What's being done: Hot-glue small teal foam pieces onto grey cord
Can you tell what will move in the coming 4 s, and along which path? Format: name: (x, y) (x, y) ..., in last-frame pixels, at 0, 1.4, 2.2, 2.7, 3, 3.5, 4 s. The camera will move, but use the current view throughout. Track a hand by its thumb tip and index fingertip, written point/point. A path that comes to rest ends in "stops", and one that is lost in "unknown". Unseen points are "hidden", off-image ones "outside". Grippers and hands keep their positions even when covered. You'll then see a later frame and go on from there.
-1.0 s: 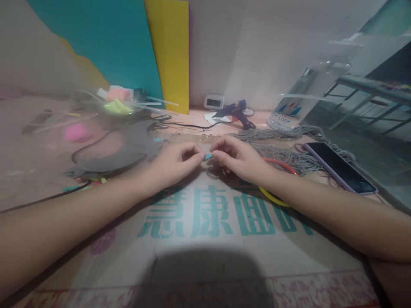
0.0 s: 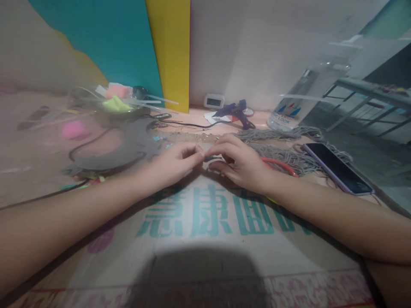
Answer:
small teal foam piece on grey cord: (208, 158) (207, 151) (210, 150) (208, 151) (206, 152) (207, 152) (205, 147)
dark blue hot glue gun: (234, 110) (234, 110) (234, 110) (234, 110) (234, 110) (237, 110) (254, 122)
left hand: (207, 155)/(201, 167) (209, 154)/(203, 163) (209, 153)/(203, 161) (207, 153)/(203, 161) (207, 152)/(200, 161) (205, 153)/(201, 161) (203, 149)/(199, 157)
right hand: (212, 164)/(207, 158) (215, 149)/(211, 154) (211, 155)/(212, 160) (247, 110)/(252, 130) (253, 120)/(253, 113) (235, 122)/(238, 124) (240, 137)/(241, 144)

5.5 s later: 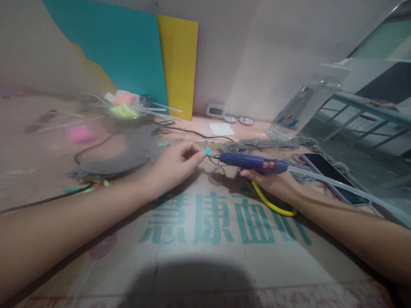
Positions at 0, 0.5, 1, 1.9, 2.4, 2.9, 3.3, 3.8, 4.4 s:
dark blue hot glue gun: (252, 163) (253, 163) (253, 163) (253, 163) (253, 163) (252, 164) (262, 140) (245, 110) (237, 121)
right hand: (237, 169)/(248, 173) (236, 169)/(249, 173) (235, 170)/(250, 172) (237, 170)/(248, 172) (236, 168)/(250, 172) (237, 170)/(247, 170) (253, 146)/(249, 159) (240, 118)/(242, 119) (240, 132)/(246, 133)

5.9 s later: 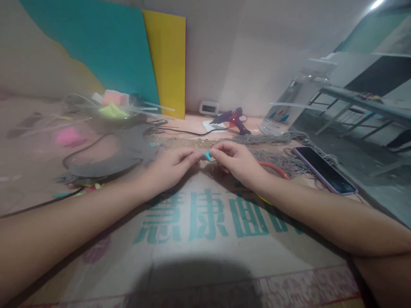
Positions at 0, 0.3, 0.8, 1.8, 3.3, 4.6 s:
small teal foam piece on grey cord: (208, 156) (206, 159) (205, 159) (205, 160) (199, 148) (199, 150)
left hand: (203, 155)/(199, 169) (205, 159)/(201, 166) (204, 161)/(201, 168) (205, 161)/(201, 169) (200, 150)/(193, 160) (199, 152)/(191, 162)
right hand: (209, 151)/(211, 158) (207, 155)/(208, 161) (206, 155)/(208, 162) (206, 156)/(208, 163) (207, 154)/(204, 166) (207, 165)/(205, 140)

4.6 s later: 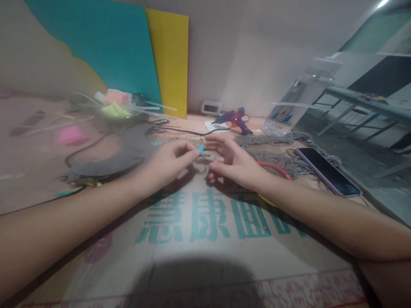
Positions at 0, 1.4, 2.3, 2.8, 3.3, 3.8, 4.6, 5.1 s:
small teal foam piece on grey cord: (201, 150) (205, 157) (207, 162) (207, 157) (206, 159) (206, 164) (207, 162) (208, 160)
left hand: (201, 152)/(193, 162) (204, 159)/(199, 168) (207, 165)/(201, 172) (207, 161)/(204, 169) (203, 160)/(199, 169) (205, 164)/(199, 173) (207, 168)/(203, 172) (206, 159)/(200, 170)
right hand: (209, 166)/(207, 140) (211, 155)/(215, 158) (209, 160)/(209, 161) (210, 155)/(212, 160) (210, 159)/(211, 160) (209, 162)/(211, 163) stops

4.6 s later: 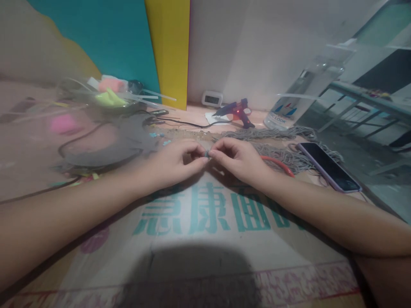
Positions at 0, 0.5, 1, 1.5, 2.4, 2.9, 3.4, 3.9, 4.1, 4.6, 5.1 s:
left hand: (208, 160)/(203, 164) (207, 152)/(200, 163) (201, 141)/(194, 150) (209, 155)/(205, 157) (203, 144)/(202, 155) (203, 156)/(201, 160) (203, 151)/(203, 157) (207, 154)/(203, 161) (205, 154)/(202, 160) (204, 157)/(202, 159) (206, 153)/(202, 156)

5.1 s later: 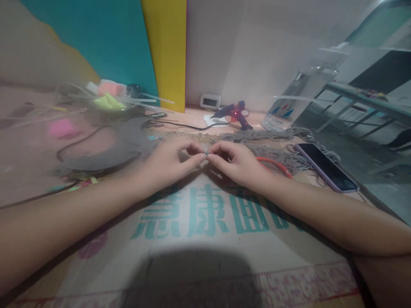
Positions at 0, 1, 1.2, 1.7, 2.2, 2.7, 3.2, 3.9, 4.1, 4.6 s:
right hand: (207, 157)/(208, 160) (206, 163)/(204, 164) (206, 163)/(205, 164) (208, 155)/(209, 159) (214, 145)/(214, 145) (210, 151)/(207, 155) (210, 150)/(210, 154) (208, 153)/(206, 152) (209, 152)/(207, 154) (209, 152)/(209, 153)

